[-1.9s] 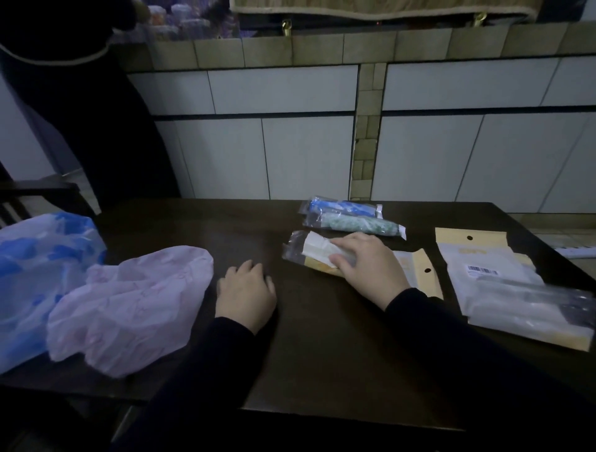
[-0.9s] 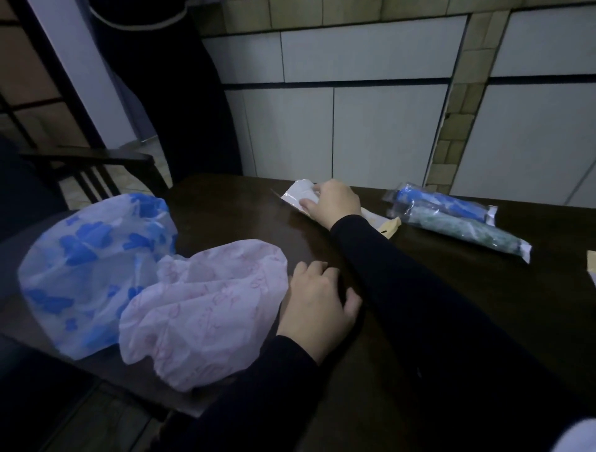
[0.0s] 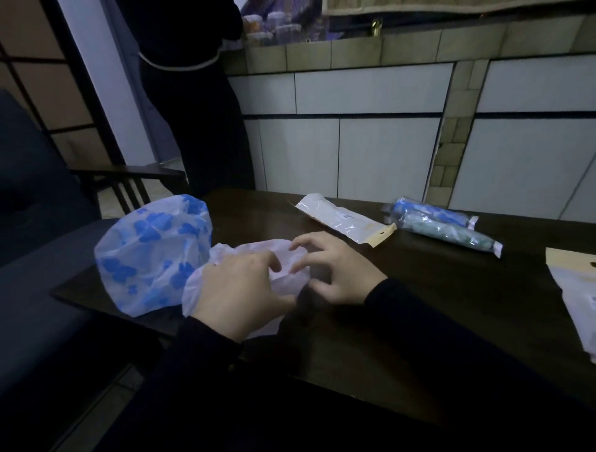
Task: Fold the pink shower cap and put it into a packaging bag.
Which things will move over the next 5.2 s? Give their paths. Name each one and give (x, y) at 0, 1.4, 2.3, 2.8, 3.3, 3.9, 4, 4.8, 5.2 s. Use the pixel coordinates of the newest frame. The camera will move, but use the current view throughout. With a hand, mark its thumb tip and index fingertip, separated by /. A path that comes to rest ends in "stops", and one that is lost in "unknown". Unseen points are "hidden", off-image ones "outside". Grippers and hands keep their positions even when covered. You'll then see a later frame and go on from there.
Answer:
pink shower cap: (247, 280) (412, 257) (417, 228) (409, 230) (405, 254) (397, 285) (399, 287) (409, 281) (404, 273)
left hand: (304, 283)/(283, 258) (405, 218)/(399, 223) (399, 210)/(406, 212) (373, 206)/(357, 204) (342, 217)/(343, 220) (356, 252)/(337, 239) (347, 246)/(326, 230) (359, 296)/(364, 279) (342, 284)/(340, 281)
right hand: (306, 279)/(290, 272) (480, 209)/(456, 216) (449, 216)/(442, 210) (490, 217)/(483, 212) (476, 228)/(469, 232) (426, 255)/(425, 248) (433, 257)/(436, 248) (461, 298)/(459, 306) (451, 311)/(463, 308)

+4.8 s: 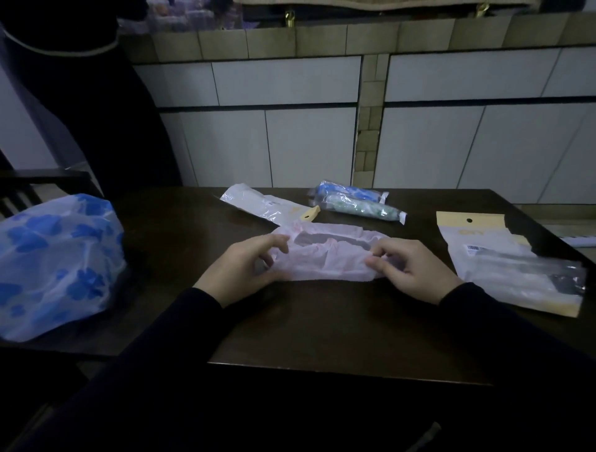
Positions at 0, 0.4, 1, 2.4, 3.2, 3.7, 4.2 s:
pink shower cap: (326, 253) (322, 247) (320, 262) (321, 291) (307, 303) (308, 304) (319, 299)
left hand: (285, 276)/(288, 258) (268, 266)/(263, 263) (258, 254)/(271, 253) (308, 267)/(283, 260) (289, 238)/(286, 229) (315, 266)/(296, 238) (305, 252)/(297, 233)
right hand: (367, 260)/(368, 268) (364, 274)/(373, 270) (348, 274)/(348, 281) (321, 261)/(348, 248) (314, 241)/(318, 230) (318, 268)/(312, 244) (339, 255)/(336, 230)

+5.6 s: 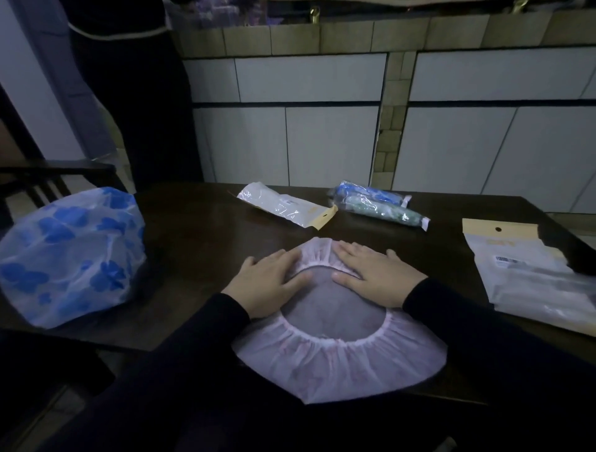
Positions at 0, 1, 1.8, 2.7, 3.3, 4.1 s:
pink shower cap: (333, 322) (340, 299) (346, 268) (333, 264) (333, 272) (332, 274)
left hand: (311, 270)/(304, 249) (309, 271)/(311, 254) (283, 272)/(253, 290) (303, 243)/(295, 229) (293, 235)/(293, 242) (332, 277)/(326, 241)
right hand: (332, 273)/(332, 244) (359, 264)/(348, 243) (407, 286)/(425, 301) (356, 240)/(358, 232) (362, 247)/(363, 247) (339, 270)/(336, 244)

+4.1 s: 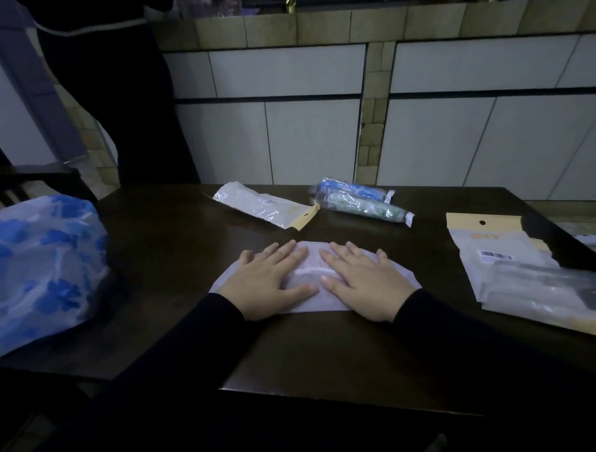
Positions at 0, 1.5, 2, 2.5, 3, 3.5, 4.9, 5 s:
pink shower cap: (314, 278) (338, 282) (339, 279) (339, 270) (337, 267) (339, 268) (335, 256) (335, 255)
left hand: (314, 282)/(307, 243) (330, 341)/(339, 326) (349, 347)/(347, 334) (343, 315)/(345, 321) (338, 308)/(344, 302) (337, 327)/(341, 311) (328, 282)/(324, 284) (329, 281)/(326, 277)
right hand: (322, 274)/(318, 246) (363, 314)/(362, 311) (400, 342)/(378, 331) (385, 330)/(382, 322) (373, 309)/(388, 316) (374, 323)/(368, 311) (369, 276)/(374, 283) (367, 275)/(372, 279)

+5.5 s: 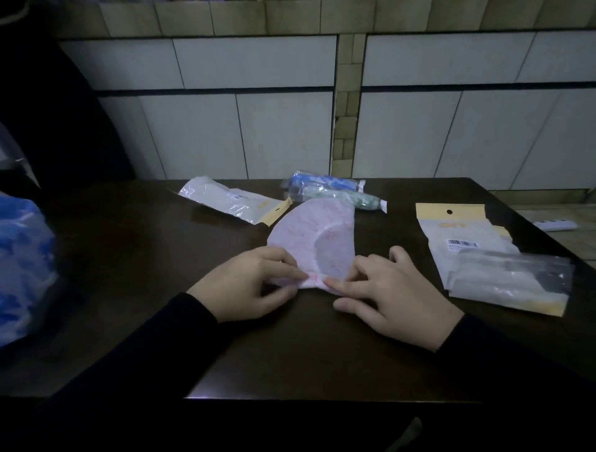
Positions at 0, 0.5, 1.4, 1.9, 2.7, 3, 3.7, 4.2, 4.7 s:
pink shower cap: (314, 245) (309, 245) (305, 249) (305, 248) (306, 250) (305, 250) (307, 247) (308, 256) (311, 254)
left hand: (295, 286)/(306, 279) (292, 280)/(287, 282) (292, 277)/(293, 274) (296, 290)/(295, 280) (287, 270)/(287, 269) (286, 271)/(291, 264) (296, 285)/(294, 271) (282, 270)/(284, 276) (279, 269)/(298, 267)
right hand: (334, 295)/(319, 279) (344, 281)/(340, 282) (331, 278)/(332, 279) (328, 283)/(326, 274) (329, 260)/(329, 263) (326, 267)/(312, 260) (324, 275)/(319, 267) (321, 267)/(315, 265) (323, 265)/(315, 262)

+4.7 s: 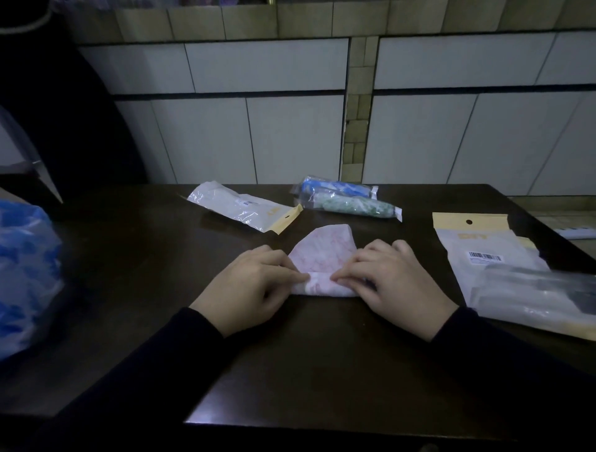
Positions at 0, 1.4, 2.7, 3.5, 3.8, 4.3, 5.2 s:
pink shower cap: (323, 266) (320, 273) (320, 290) (321, 285) (323, 285) (337, 280) (393, 236)
left hand: (289, 282)/(309, 279) (291, 276)/(301, 272) (299, 285)/(304, 284) (305, 271)/(307, 271) (318, 287)/(309, 273) (327, 289)/(329, 277) (385, 244)/(377, 230)
right hand: (336, 278)/(327, 274) (340, 274)/(333, 273) (335, 276)/(335, 275) (335, 285)/(326, 264) (337, 284)/(326, 262) (349, 280)/(343, 258) (475, 258)/(517, 237)

